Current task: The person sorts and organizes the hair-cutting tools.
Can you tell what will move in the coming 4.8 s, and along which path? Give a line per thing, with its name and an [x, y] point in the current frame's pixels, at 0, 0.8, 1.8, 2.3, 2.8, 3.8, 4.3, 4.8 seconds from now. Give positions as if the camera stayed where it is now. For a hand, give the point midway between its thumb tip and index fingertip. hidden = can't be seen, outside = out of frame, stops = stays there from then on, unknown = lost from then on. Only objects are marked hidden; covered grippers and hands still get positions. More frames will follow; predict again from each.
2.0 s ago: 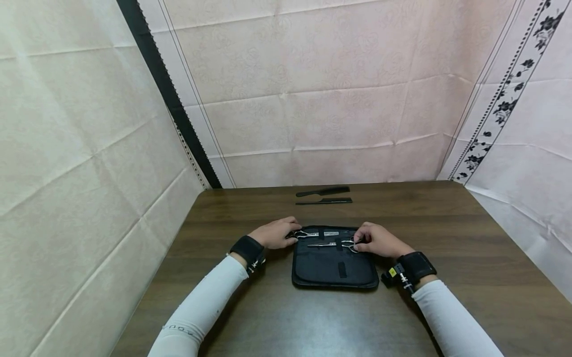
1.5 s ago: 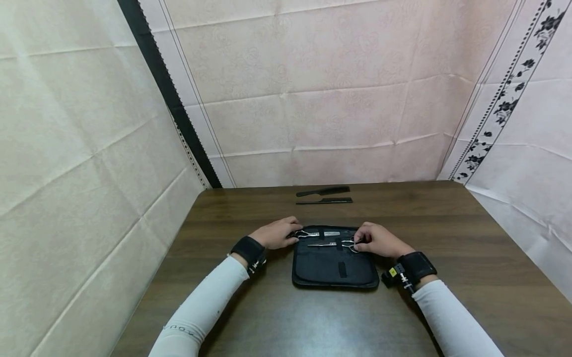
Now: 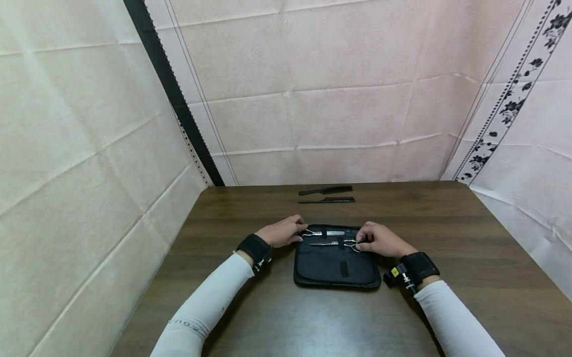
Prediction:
left hand: [304, 233] [306, 233] [311, 234] [314, 234] [315, 236] [315, 238] [316, 238] [313, 244]

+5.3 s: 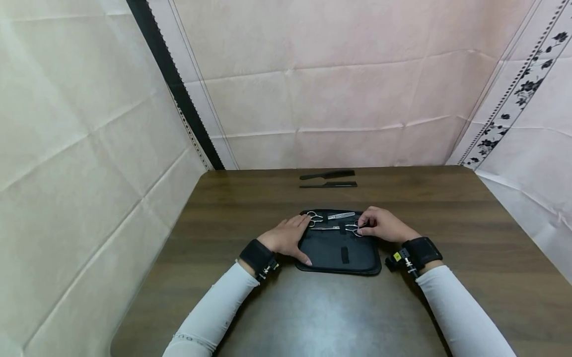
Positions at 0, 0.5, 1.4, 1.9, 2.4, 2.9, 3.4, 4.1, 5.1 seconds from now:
black wide-handled comb: [328, 175] [328, 175] [328, 175] [328, 175] [323, 179] [320, 179] [316, 165] [311, 187] [305, 189]
right hand: [357, 230] [355, 230] [321, 182] [309, 176] [308, 180] [305, 180] [304, 166] [312, 168] [295, 191]

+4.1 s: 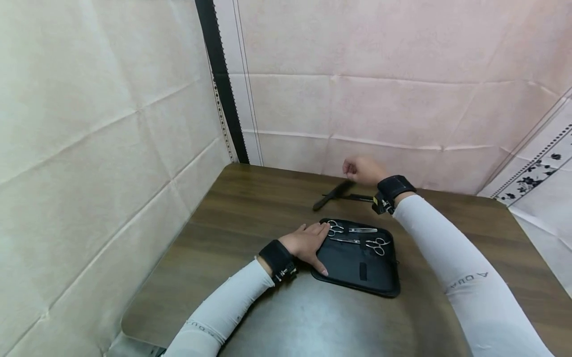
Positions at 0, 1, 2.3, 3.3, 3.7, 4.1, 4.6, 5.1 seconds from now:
black wide-handled comb: [333, 194] [326, 195] [382, 206] [414, 237] [415, 236] [419, 234] [419, 233] [421, 239]
right hand: [342, 176] [321, 197] [394, 194] [419, 223] [422, 221] [428, 219] [433, 217] [440, 228]

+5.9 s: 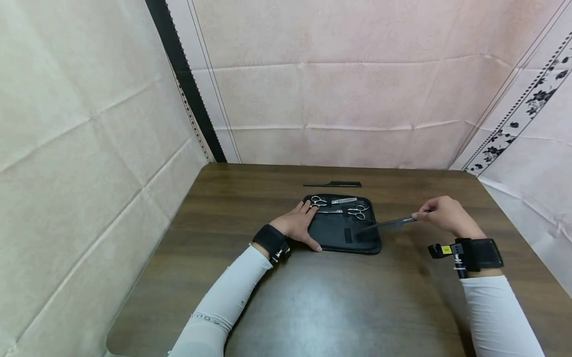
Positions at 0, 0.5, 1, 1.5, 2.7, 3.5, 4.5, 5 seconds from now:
black wide-handled comb: [396, 223] [393, 229] [392, 236] [392, 236] [387, 237] stops
right hand: [414, 218] [415, 228] [417, 239] [416, 239] [412, 240] [410, 239] stops

